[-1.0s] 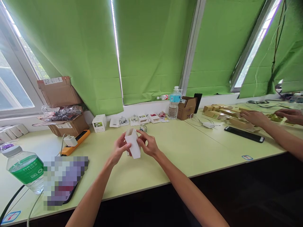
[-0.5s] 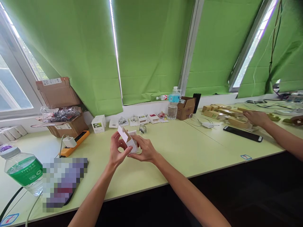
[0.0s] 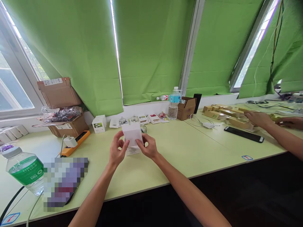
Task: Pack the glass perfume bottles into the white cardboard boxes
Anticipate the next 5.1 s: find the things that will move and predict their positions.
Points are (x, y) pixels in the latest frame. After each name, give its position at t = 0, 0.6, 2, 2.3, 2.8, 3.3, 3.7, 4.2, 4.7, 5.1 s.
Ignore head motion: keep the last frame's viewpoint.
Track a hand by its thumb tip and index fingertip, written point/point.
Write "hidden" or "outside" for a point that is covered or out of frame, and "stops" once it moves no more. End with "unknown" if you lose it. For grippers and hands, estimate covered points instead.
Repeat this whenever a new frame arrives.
plain white folded cardboard insert: (133, 134) (152, 126) (148, 129) (148, 128) (147, 130) (146, 131) stops
left hand: (128, 142)/(125, 132) (124, 137)/(124, 136) (132, 146)/(131, 141) (132, 146)/(131, 142) (132, 143)/(131, 138) (130, 144)/(129, 139) (130, 143)/(129, 139) (127, 137)/(129, 140) (122, 139)/(126, 137) (124, 140)/(126, 137)
right hand: (137, 142)/(138, 139) (153, 127)/(151, 126) (150, 129)/(148, 129) (150, 129)/(148, 130) (149, 130)/(145, 130) (147, 131)/(142, 133) stops

